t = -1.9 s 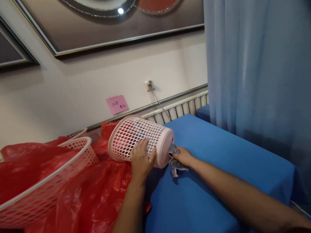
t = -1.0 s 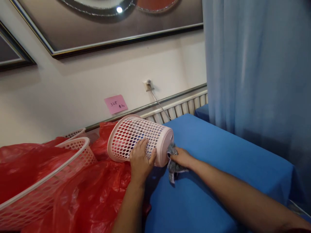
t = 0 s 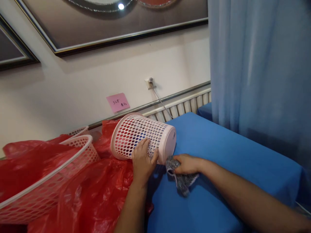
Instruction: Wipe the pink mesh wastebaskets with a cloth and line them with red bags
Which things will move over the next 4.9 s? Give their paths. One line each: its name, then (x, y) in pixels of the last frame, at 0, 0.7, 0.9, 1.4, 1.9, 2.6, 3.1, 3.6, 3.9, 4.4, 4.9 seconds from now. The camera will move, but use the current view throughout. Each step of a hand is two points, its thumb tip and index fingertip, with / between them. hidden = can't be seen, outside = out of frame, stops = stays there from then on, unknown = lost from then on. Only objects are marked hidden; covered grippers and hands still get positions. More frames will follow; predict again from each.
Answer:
pink mesh wastebasket: (143, 137) (143, 137) (145, 134) (141, 138) (144, 136) (154, 128) (151, 136) (151, 143) (149, 143) (150, 149) (147, 141)
grey cleaning cloth: (180, 177) (170, 146) (175, 129) (173, 152) (179, 149) (188, 131) (187, 138) (189, 136) (175, 158) (186, 140) (188, 157)
left hand: (156, 148)/(151, 140) (123, 148)/(115, 146) (124, 148)/(117, 146) (124, 149)/(116, 146) (124, 147)/(123, 143) (145, 147)/(141, 144) (153, 154)/(155, 156) (126, 152)/(121, 149) (126, 154)/(128, 159) (116, 157)/(122, 165) (123, 159)/(131, 161)
right hand: (174, 173)/(172, 167) (175, 155)/(169, 140) (176, 138)/(175, 120) (184, 157)/(171, 151) (181, 150)/(174, 140) (186, 130)/(187, 122) (187, 136)/(183, 129) (191, 141)/(188, 128) (191, 168)/(175, 163) (193, 149)/(186, 137) (185, 150)/(182, 149)

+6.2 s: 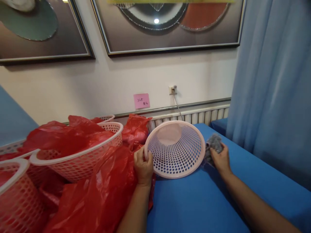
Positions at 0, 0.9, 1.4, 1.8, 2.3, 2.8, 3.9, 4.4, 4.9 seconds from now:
pink mesh wastebasket: (175, 148) (177, 147) (174, 143) (166, 137) (167, 138) hidden (171, 142) (176, 137) (177, 137)
grey cleaning cloth: (213, 148) (195, 130) (196, 149) (172, 179) (179, 153) (159, 149) (184, 151) (178, 163) (178, 162)
left hand: (149, 152)/(146, 148) (161, 157)/(160, 148) (161, 155)/(160, 146) (159, 152)/(156, 144) (158, 152)/(156, 144) unknown
right hand: (210, 148)/(219, 141) (194, 134)/(197, 124) (197, 144)/(196, 144) (174, 168)/(169, 164) (184, 157)/(180, 146) (170, 157)/(159, 151) (188, 160)/(182, 153) (180, 166)/(174, 157) (181, 166)/(176, 158)

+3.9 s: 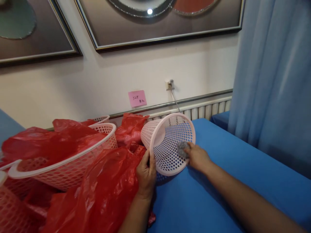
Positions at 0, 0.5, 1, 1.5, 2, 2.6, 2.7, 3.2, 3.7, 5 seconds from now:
pink mesh wastebasket: (169, 142) (174, 136) (175, 136) (176, 135) (168, 139) (170, 133) (171, 136) (170, 140) (167, 137) (169, 136)
grey cleaning cloth: (183, 150) (177, 163) (178, 162) (172, 166) (177, 160) (183, 154) (179, 160) (186, 151) (177, 173) (181, 162)
left hand: (154, 155)/(152, 147) (174, 167)/(172, 172) unknown
right hand: (188, 160)/(182, 152) (180, 167)/(173, 157) (181, 166)/(175, 158) (177, 167)/(169, 158) unknown

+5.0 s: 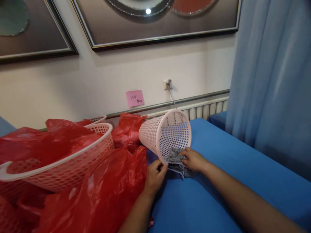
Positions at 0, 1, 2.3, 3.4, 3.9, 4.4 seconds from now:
pink mesh wastebasket: (166, 136) (170, 141) (172, 139) (168, 137) (173, 144) (178, 145)
grey cleaning cloth: (178, 162) (188, 145) (172, 161) (175, 163) (184, 152) hidden
left hand: (168, 164)/(167, 170) (160, 159)/(157, 170) (175, 168)/(174, 172) (173, 168)/(175, 171) (156, 161)/(156, 171) (166, 164)/(166, 174)
right hand: (183, 160)/(177, 156) (197, 146)/(189, 138) (174, 166)/(168, 154) (178, 168)/(169, 161) (193, 155)/(185, 152) unknown

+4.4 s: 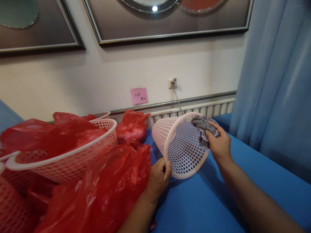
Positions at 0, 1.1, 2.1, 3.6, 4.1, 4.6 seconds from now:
pink mesh wastebasket: (182, 144) hidden (173, 140) (174, 137) (159, 139) (161, 145)
grey cleaning cloth: hidden (156, 150) (179, 190) (212, 151) (207, 159) (205, 157)

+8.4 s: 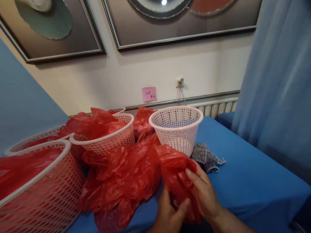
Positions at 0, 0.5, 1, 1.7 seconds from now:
red plastic bag: (178, 178) (156, 178) (180, 176) (181, 169)
right hand: (188, 169)/(182, 158) (189, 167)/(183, 162) (214, 162)/(212, 160) (220, 163)/(216, 161)

